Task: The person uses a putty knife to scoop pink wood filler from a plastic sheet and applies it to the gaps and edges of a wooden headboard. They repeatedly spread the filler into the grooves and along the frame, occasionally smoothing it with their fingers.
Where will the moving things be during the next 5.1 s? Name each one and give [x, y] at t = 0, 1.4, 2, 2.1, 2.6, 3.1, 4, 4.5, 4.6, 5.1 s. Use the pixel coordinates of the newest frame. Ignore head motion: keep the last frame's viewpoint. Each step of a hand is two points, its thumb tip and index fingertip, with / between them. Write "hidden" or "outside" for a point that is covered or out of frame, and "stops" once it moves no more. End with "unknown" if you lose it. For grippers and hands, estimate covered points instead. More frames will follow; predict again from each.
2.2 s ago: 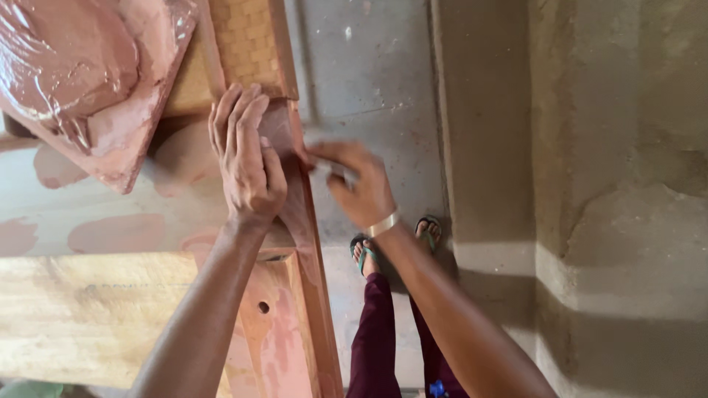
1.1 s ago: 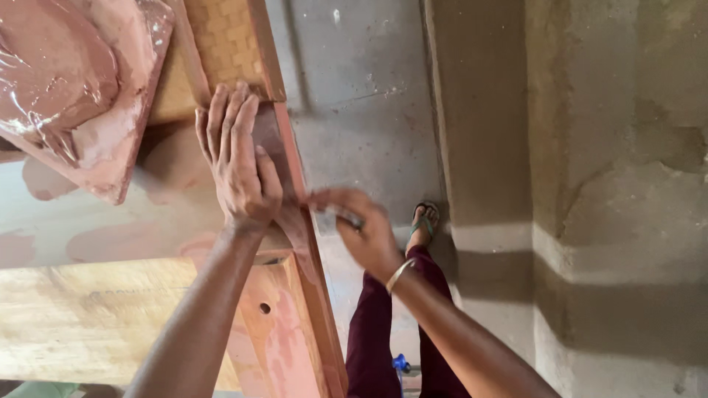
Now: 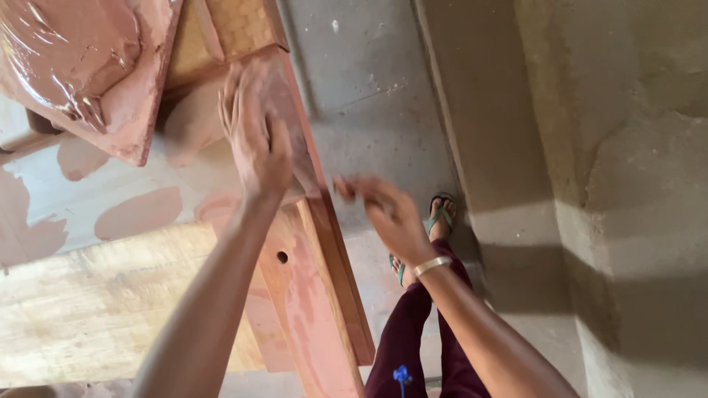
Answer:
small flat putty scraper coated in pink filler: [360, 193] [389, 244] [407, 283] [395, 244] [377, 229] [429, 282] [404, 326] [262, 292] [205, 266] outside
left hand: [269, 113]/[263, 62] [317, 124]/[316, 77] [307, 92]/[296, 47] [305, 88]/[298, 47] [323, 145]/[333, 97] [400, 331]/[400, 307] outside unknown
right hand: [363, 200]/[341, 183] [397, 255]/[376, 235] [407, 287]/[387, 272] [397, 253]/[387, 232] [390, 243]/[371, 225] [434, 292]/[419, 268] [413, 335]/[380, 305] [264, 293]/[229, 249] [213, 277]/[182, 234] outside

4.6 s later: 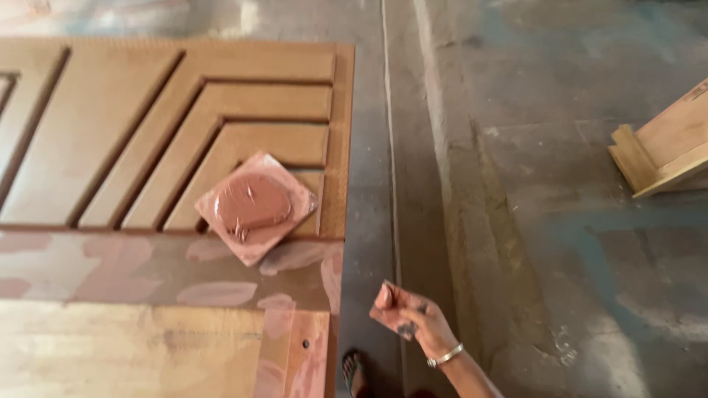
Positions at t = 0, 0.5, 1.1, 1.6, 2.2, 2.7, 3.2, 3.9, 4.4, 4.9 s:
small flat putty scraper coated in pink filler: [397, 311] [362, 218] [377, 245] [347, 228] [341, 212] [341, 218] [372, 263] [400, 251] [368, 209] [311, 210]
left hand: [312, 255]/[298, 237] [308, 247]/[295, 235] [360, 246]/[368, 238] [335, 232]/[338, 221] [333, 216]/[337, 205] [332, 222]/[338, 214] [358, 258]/[370, 248] [385, 247]/[400, 238] [361, 218]/[361, 213] [312, 251]/[306, 252]
right hand: [404, 313]/[390, 296] [380, 216]/[360, 213] [409, 225]/[385, 215] [383, 229]/[377, 222] [365, 233]/[361, 220] [367, 236]/[365, 222] [404, 228]/[382, 215] [416, 229]/[398, 209] [373, 220]/[372, 226] [314, 214]/[308, 209]

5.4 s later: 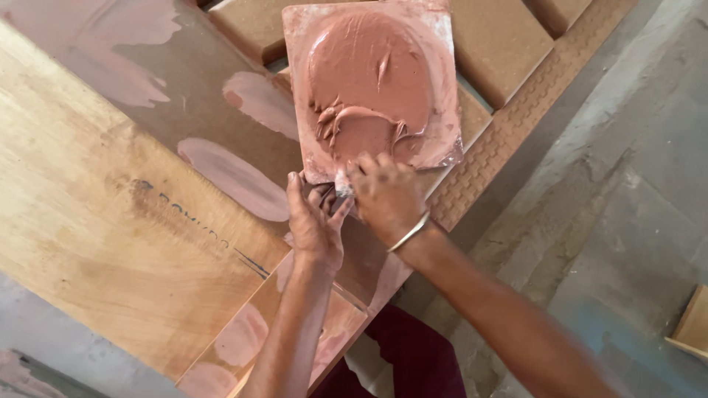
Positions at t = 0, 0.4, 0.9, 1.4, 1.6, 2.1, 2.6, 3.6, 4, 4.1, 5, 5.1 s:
small flat putty scraper coated in pink filler: [347, 182] [359, 162] [360, 183] [434, 167] [527, 172] [655, 71] [633, 46] [684, 13] [656, 47] [669, 44] [590, 72] [612, 48]
left hand: [292, 176]/[316, 164] [292, 173]/[316, 159] [279, 174]/[317, 160] [299, 184]/[274, 161] [438, 171]/[434, 132] [701, 9]/outside outside outside outside outside outside outside
right hand: [364, 176]/[360, 157] [363, 170]/[357, 158] [375, 174]/[372, 158] [442, 181]/[433, 162] [532, 175]/[530, 164] [658, 73]/[652, 67] [627, 55]/[638, 40] [660, 33]/[697, 12] [642, 63]/[667, 41] [660, 48]/[682, 33] [596, 71]/[592, 69] [605, 62]/[602, 55]

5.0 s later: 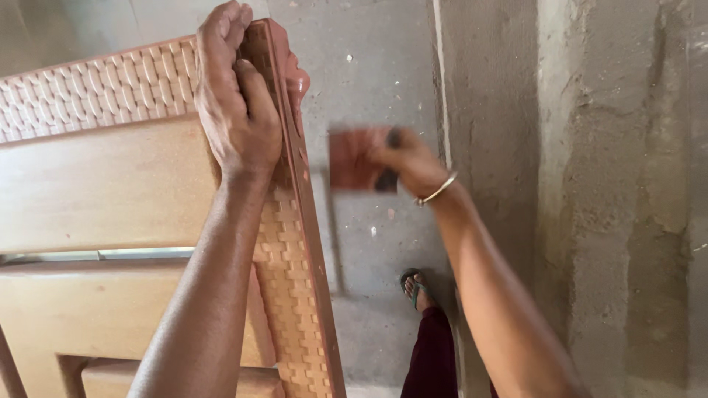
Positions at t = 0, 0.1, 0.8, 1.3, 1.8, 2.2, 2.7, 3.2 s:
small flat putty scraper coated in pink filler: [363, 159] [363, 88] [339, 118] [333, 49] [328, 274] [321, 222] [333, 207] [342, 241]
left hand: [234, 58]/[232, 6] [238, 58]/[236, 5] [216, 18]/[230, 7] [234, 38]/outside [225, 35]/[226, 21] [273, 173]/[263, 116] [284, 160]/[265, 95] [276, 241]/[278, 191]
right hand: [368, 149]/[365, 147] [375, 110]/[361, 111] [343, 148]/[335, 119] [337, 78]/[317, 29] [332, 270]/[309, 249] [335, 228]/[319, 203] [351, 224]/[325, 204] [347, 253]/[339, 244]

